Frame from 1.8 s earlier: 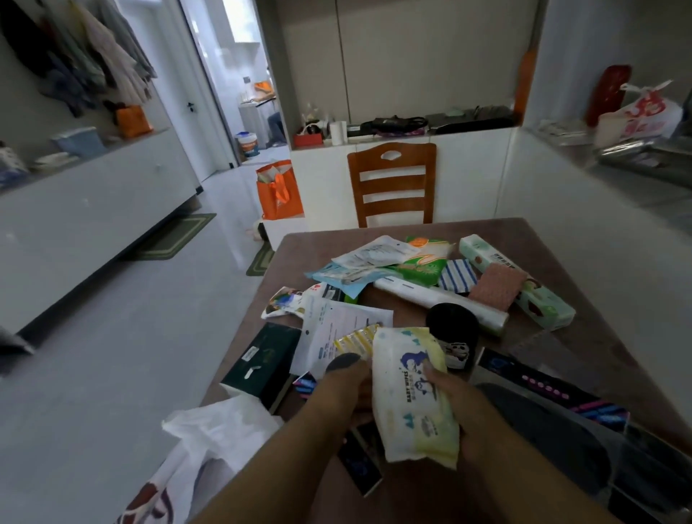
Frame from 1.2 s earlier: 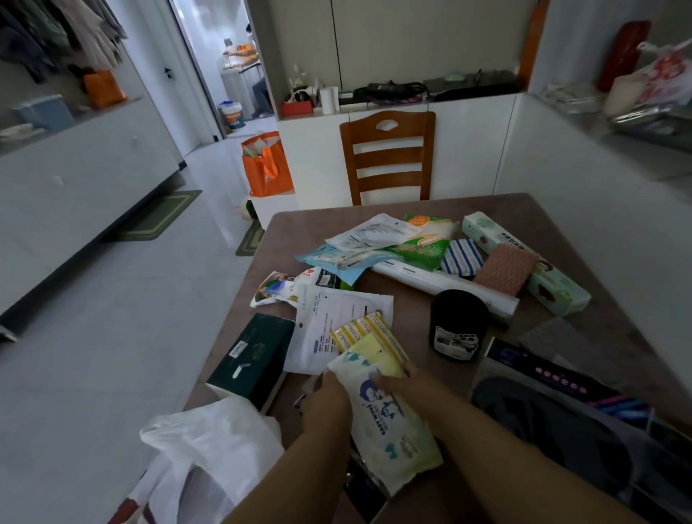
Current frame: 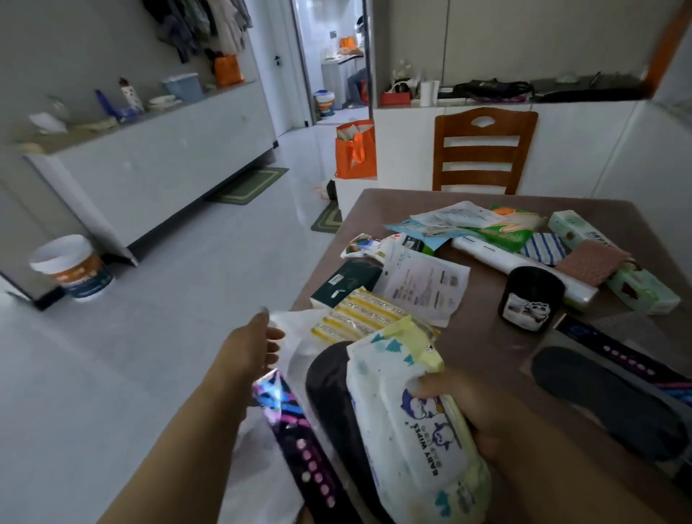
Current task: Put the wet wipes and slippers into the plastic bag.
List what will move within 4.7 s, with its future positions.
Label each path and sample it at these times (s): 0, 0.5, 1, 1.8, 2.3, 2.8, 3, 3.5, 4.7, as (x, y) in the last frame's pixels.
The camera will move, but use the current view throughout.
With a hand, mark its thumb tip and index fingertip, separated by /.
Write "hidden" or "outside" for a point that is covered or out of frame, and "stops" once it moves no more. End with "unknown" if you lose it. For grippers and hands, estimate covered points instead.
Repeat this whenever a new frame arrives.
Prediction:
yellow and white baby wipes pack: (416, 427) (373, 446) (379, 412) (359, 406) (412, 418) (400, 390) (413, 431) stops
packaged dark insoles: (330, 432) (270, 488) (287, 428) (400, 367) stops
yellow striped sponge: (359, 317) hidden hidden (492, 447) stops
white plastic bag with cartoon face: (270, 432) (240, 447) (295, 436) (358, 408) (428, 416) (410, 419) (408, 429) (427, 427) (427, 427)
packaged dark insoles: (611, 389) (611, 389) (611, 389) (611, 389) (611, 389) (611, 389) (611, 389) (599, 387) (511, 303)
mauve woven scouring pads: (643, 333) (643, 333) (643, 333) (643, 333) (643, 333) (643, 333) (643, 333) (643, 333) (621, 349)
left hand: (263, 305)/(288, 339) (209, 357)/(234, 396) (275, 366)/(287, 371) (324, 375)/(336, 383) (390, 364)/(391, 396) (329, 295)/(316, 356) (382, 283)/(397, 351) (558, 304)/(561, 336) (508, 298)/(502, 295)
right hand: (415, 405)/(384, 401) (328, 422)/(327, 431) (348, 382)/(347, 392) (433, 354)/(456, 362) (438, 394)/(441, 369) (408, 411)/(402, 390) (421, 374)/(426, 373) (587, 383)/(649, 367) (598, 337)/(645, 332)

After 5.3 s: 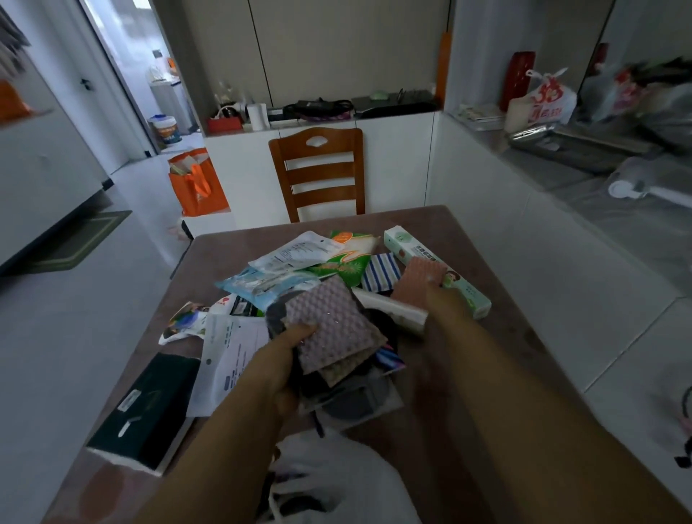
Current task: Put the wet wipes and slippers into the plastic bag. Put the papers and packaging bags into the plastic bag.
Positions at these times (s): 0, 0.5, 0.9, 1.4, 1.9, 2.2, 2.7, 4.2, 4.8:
packaged dark insoles: (344, 384) (327, 319) (338, 317) (335, 312) (329, 318) (321, 331) outside hidden hidden
mauve woven scouring pads: (333, 326) (315, 287) (332, 318) (328, 321) (323, 325) (313, 332) hidden hidden hidden
pink woven sponge: (418, 281) (393, 229) (314, 285) (315, 289) (308, 292) (298, 292) (239, 354) outside hidden
blue and white striped sponge: (381, 272) (381, 272) (381, 272) (377, 273) (382, 266) (334, 275) (279, 375) outside outside
white flat printed packet: (229, 362) (229, 362) (229, 362) (229, 362) (229, 362) (229, 362) (229, 362) (229, 362) (252, 363)
left hand: (322, 325)/(328, 326) (309, 279)/(312, 283) (321, 274)/(327, 280) (315, 276)/(320, 284) (310, 282)/(316, 291) (302, 272)/(315, 283) (235, 328)/(271, 359) (51, 362)/(77, 397) (226, 336)/(216, 339)
right hand: (426, 276)/(427, 299) (397, 228)/(395, 240) (334, 256)/(334, 266) (384, 273)/(395, 272) (385, 264)/(392, 266) (348, 268)/(341, 261) (290, 358)/(281, 344) (208, 392)/(232, 401) (255, 330)/(269, 322)

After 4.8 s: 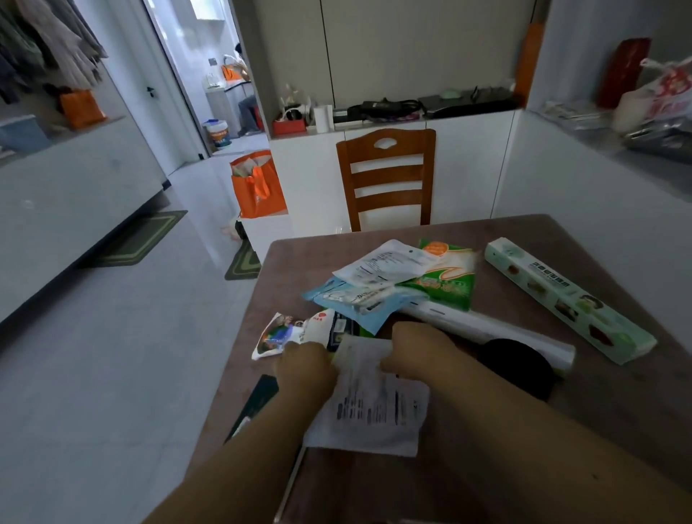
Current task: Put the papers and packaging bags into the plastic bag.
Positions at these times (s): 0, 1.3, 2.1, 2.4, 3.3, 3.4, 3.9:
white flat printed packet: (370, 400) (395, 346) (377, 326) (375, 324) hidden hidden hidden
light blue flat packet: (359, 299) (388, 395) (371, 368) (372, 366) (400, 393) (422, 425) outside
white flat printed packet: (387, 265) (387, 265) (382, 260) (431, 270) (405, 291) (417, 300) (538, 453)
green and orange flat packet: (444, 274) (444, 274) (444, 274) (459, 305) (437, 358) (435, 364) outside
left hand: (337, 366)/(324, 367) (360, 312)/(381, 330) (359, 319)/(356, 315) (356, 317)/(358, 312) (346, 255)/(386, 260) (386, 304)/(408, 298) (391, 523)/outside
right hand: (378, 364)/(395, 356) (407, 334)/(409, 338) (402, 266)/(410, 270) (449, 258)/(455, 263) (431, 286)/(415, 282) (442, 307)/(425, 296) (575, 494)/(550, 439)

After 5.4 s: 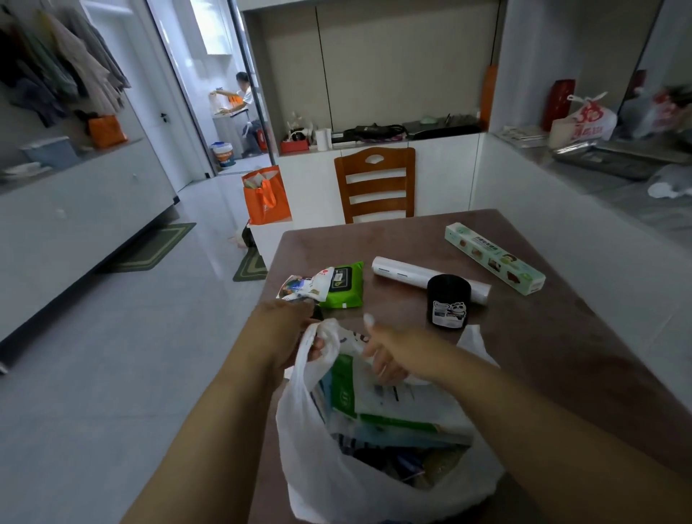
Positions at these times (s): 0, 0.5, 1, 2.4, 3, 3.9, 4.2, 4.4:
white plastic bag with cartoon face: (384, 438) (386, 422) (386, 422) (386, 422) (375, 427) (388, 404) (395, 410) (395, 410)
white pouch with colorful picture: (306, 286) (306, 286) (302, 285) (414, 284) (369, 380) (433, 355) stops
bright green wipes pack: (343, 284) (343, 284) (339, 281) (450, 289) (405, 420) (395, 361) stops
right hand: (363, 316)/(357, 361) (360, 249)/(369, 272) (336, 273)/(349, 285) (415, 276)/(405, 272) (374, 360)/(383, 384) (455, 270)/(447, 252) (434, 261)/(425, 240) (416, 347)/(417, 337)

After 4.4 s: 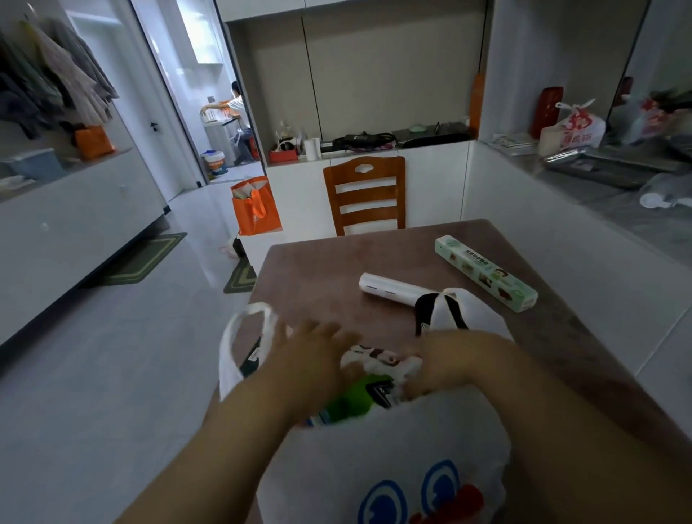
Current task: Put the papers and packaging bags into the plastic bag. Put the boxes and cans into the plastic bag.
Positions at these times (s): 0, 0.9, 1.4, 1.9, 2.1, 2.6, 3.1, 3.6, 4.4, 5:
white plastic bag with cartoon face: (378, 443) (378, 443) (378, 443) (378, 443) (378, 443) (368, 464) (366, 455) (369, 443) (368, 391) (366, 374)
dark green tissue pack: hidden (289, 353) (329, 301) (371, 416) (393, 458) (409, 342) stops
black can with white label: (438, 313) (429, 325) (396, 298) (444, 307) (412, 359) (340, 416) (346, 325) stops
left hand: (367, 357)/(367, 337) (308, 347)/(271, 331) (348, 289)/(335, 289) (390, 410)/(383, 375) (385, 421)/(374, 394) (266, 334)/(274, 366) (272, 321)/(281, 339) (276, 312)/(283, 328) (261, 188)/(267, 173) (291, 243)/(298, 242)
right hand: (399, 393)/(402, 376) (414, 328)/(428, 294) (380, 287)/(395, 268) (436, 279)/(458, 269) (387, 336)/(403, 312) (314, 406)/(349, 373) (428, 418)/(439, 427) (417, 419)/(440, 394) (481, 193)/(479, 167) (453, 245)/(445, 212)

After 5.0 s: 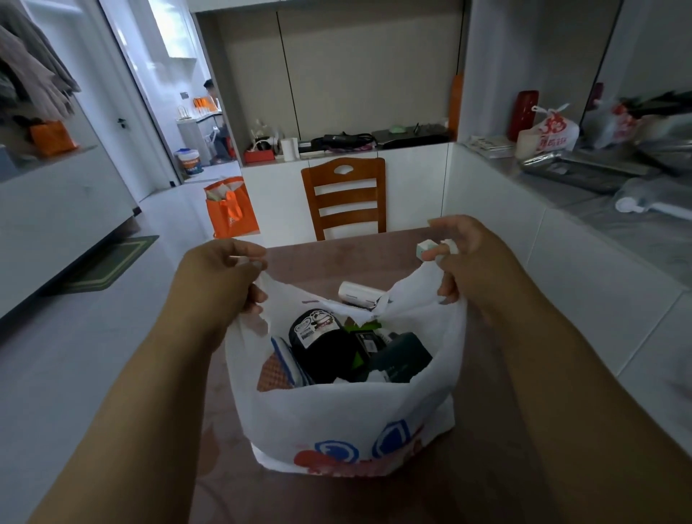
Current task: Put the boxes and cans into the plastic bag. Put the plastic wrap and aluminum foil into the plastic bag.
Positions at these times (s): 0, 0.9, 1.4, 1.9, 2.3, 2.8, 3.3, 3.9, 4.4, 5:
white plastic bag with cartoon face: (348, 389) (371, 391) (371, 391) (371, 391) (371, 391) (371, 391) (364, 389) (350, 381) (345, 379) (351, 374)
white roll of plastic wrap: (365, 296) (365, 296) (388, 295) (398, 294) (393, 273) (381, 156) (347, 163) (315, 297) (354, 325) (354, 325)
long light green aluminum foil box: (428, 250) (446, 254) (452, 256) (399, 284) (404, 267) (400, 150) (363, 197) (311, 263) (351, 303) (351, 303)
left hand: (258, 258)/(267, 256) (358, 261)/(352, 248) unknown
right hand: (440, 257)/(431, 221) (385, 266)/(397, 256) (443, 260)/(457, 252) (393, 299)/(405, 278) (399, 302)/(407, 258) (363, 180)/(396, 136) (312, 202)/(354, 154) (354, 337)/(330, 240) (389, 254)/(417, 217) (429, 270)/(430, 271)

